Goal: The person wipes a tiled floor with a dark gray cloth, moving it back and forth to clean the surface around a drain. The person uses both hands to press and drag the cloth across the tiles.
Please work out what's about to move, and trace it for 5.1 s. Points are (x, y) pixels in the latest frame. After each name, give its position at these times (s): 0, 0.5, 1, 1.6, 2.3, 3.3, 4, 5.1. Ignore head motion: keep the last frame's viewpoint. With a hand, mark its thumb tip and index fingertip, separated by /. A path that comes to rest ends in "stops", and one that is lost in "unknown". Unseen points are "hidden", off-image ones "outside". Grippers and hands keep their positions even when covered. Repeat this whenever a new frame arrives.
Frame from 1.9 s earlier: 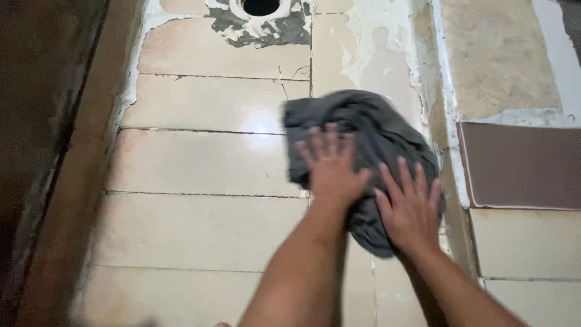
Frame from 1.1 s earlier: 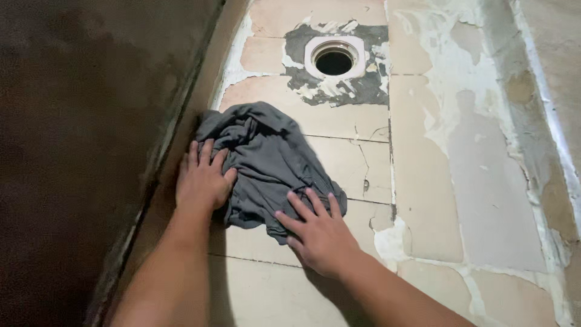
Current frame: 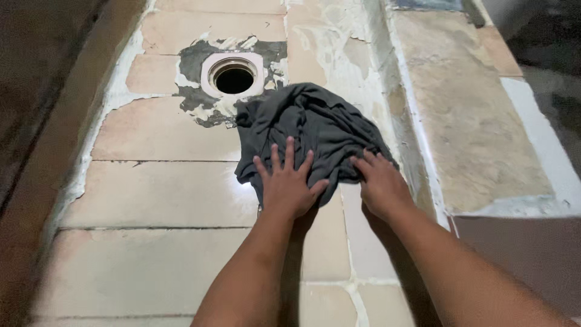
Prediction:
dark gray cloth: (313, 141) (345, 227) (375, 326) (315, 255) (304, 184) (308, 265) (297, 246) (188, 203)
left hand: (328, 182)/(311, 150) (351, 307)/(337, 252) outside/(337, 325) (298, 275)/(286, 242) (284, 182)/(277, 161) (284, 282)/(276, 248) (273, 234)/(265, 206) (141, 215)/(127, 191)
right hand: (366, 177)/(355, 157) (427, 305)/(396, 268) (470, 294)/(440, 266) (295, 281)/(298, 231) (286, 197)/(287, 150) (288, 286)/(298, 238) (274, 243)/(278, 198) (201, 273)/(197, 226)

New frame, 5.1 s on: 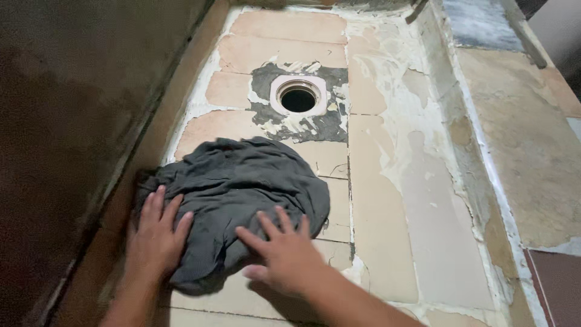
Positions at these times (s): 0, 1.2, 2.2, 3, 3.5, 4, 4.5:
dark gray cloth: (234, 204) (375, 199) (393, 285) (376, 238) (405, 319) outside (383, 283)
left hand: (191, 213)/(178, 191) (377, 285)/(376, 239) (400, 321)/(376, 262) (378, 245)/(360, 204) outside/(366, 279) outside/(363, 282) (372, 275)/(354, 222)
right hand: (247, 271)/(243, 226) (424, 260)/(413, 220) (403, 264)/(441, 229) (385, 213)/(423, 173) outside/(472, 291) outside/(457, 295) (394, 280)/(424, 240)

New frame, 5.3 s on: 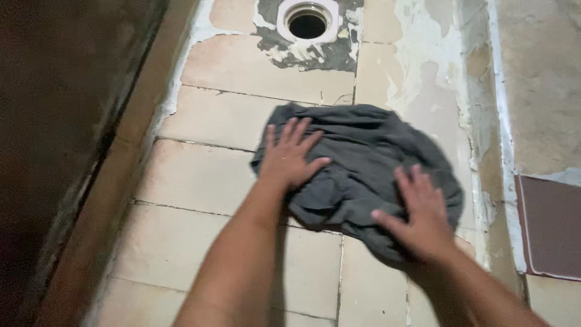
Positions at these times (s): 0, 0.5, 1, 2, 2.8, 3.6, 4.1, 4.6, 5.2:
dark gray cloth: (359, 174) (245, 172) (261, 182) (383, 254) (358, 109) (387, 151) (428, 230) (413, 225) (399, 150)
left hand: (329, 161)/(319, 130) (215, 166)/(198, 139) (239, 188)/(207, 165) outside/(350, 238) (369, 131)/(339, 91) (388, 194)/(358, 149) (417, 303)/(390, 236) (416, 281)/(385, 216) (405, 175)/(380, 130)
right hand: (376, 217)/(399, 170) (260, 234)/(263, 187) (302, 229)/(301, 192) (378, 302)/(405, 243) (366, 122)/(381, 90) (390, 188)/(406, 153) (426, 301)/(442, 250) (422, 280)/(431, 231) (409, 178)/(419, 142)

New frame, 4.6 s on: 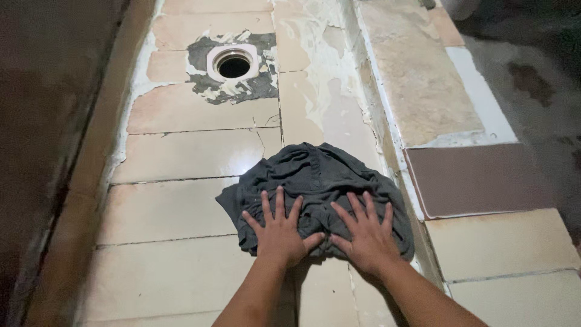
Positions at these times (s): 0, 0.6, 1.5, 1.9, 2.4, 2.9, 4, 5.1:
dark gray cloth: (318, 200) (306, 149) (343, 220) (349, 230) (327, 240) (214, 259) (224, 186) (322, 207)
left hand: (323, 239)/(298, 198) (311, 166)/(290, 137) (347, 292)/(320, 230) (345, 310)/(329, 244) (291, 290)/(293, 241) (178, 242)/(186, 207) (230, 213)/(212, 171) (360, 279)/(336, 223)
right hand: (331, 239)/(333, 202) (318, 168)/(320, 140) (355, 282)/(360, 235) (364, 292)/(367, 249) (322, 306)/(337, 259) (239, 284)/(219, 268) (245, 222)/(256, 179) (389, 267)/(383, 207)

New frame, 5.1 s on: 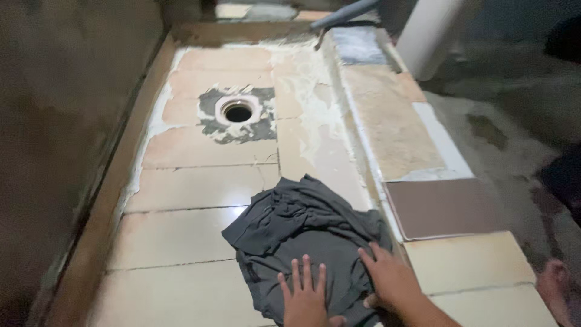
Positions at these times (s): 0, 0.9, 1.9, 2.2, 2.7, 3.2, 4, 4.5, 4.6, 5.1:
dark gray cloth: (307, 250) (436, 249) (401, 164) (404, 163) (445, 244) (439, 256) (433, 210) (410, 168) (413, 171) (419, 192)
left hand: (344, 322)/(320, 265) (513, 287)/(475, 242) (430, 187)/(412, 159) (433, 185)/(416, 157) (490, 298)/(466, 249) (455, 308)/(456, 283) (442, 231)/(428, 192) (425, 183)/(407, 155) (426, 182)/(408, 155) (434, 216)/(419, 184)
right hand: (370, 308)/(362, 249) (510, 242)/(489, 205) (414, 169)/(419, 151) (422, 171)/(426, 154) (479, 274)/(477, 243) (457, 305)/(458, 280) (419, 213)/(430, 183) (407, 169)/(409, 148) (407, 170)/(410, 149) (417, 200)/(422, 175)

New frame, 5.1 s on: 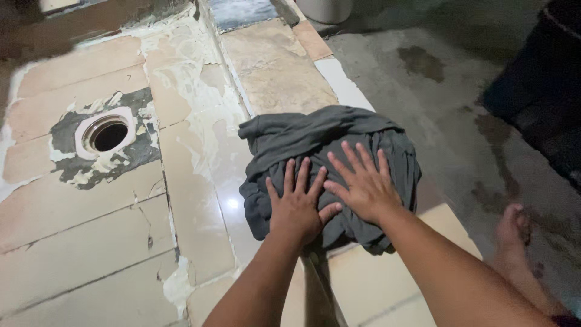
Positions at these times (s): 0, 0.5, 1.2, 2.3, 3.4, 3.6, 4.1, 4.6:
dark gray cloth: (330, 174) (360, 270) (372, 280) (340, 222) (183, 306) (183, 306) (183, 306) outside
left hand: (342, 207)/(324, 167) outside/(363, 272) (406, 295)/(363, 240) (354, 224)/(338, 197) outside outside outside outside/(128, 288)
right hand: (327, 186)/(332, 152) (367, 305)/(374, 254) (393, 287)/(409, 222) (356, 221)/(364, 197) outside/(194, 312) outside outside/(198, 307) (168, 318)/(164, 271)

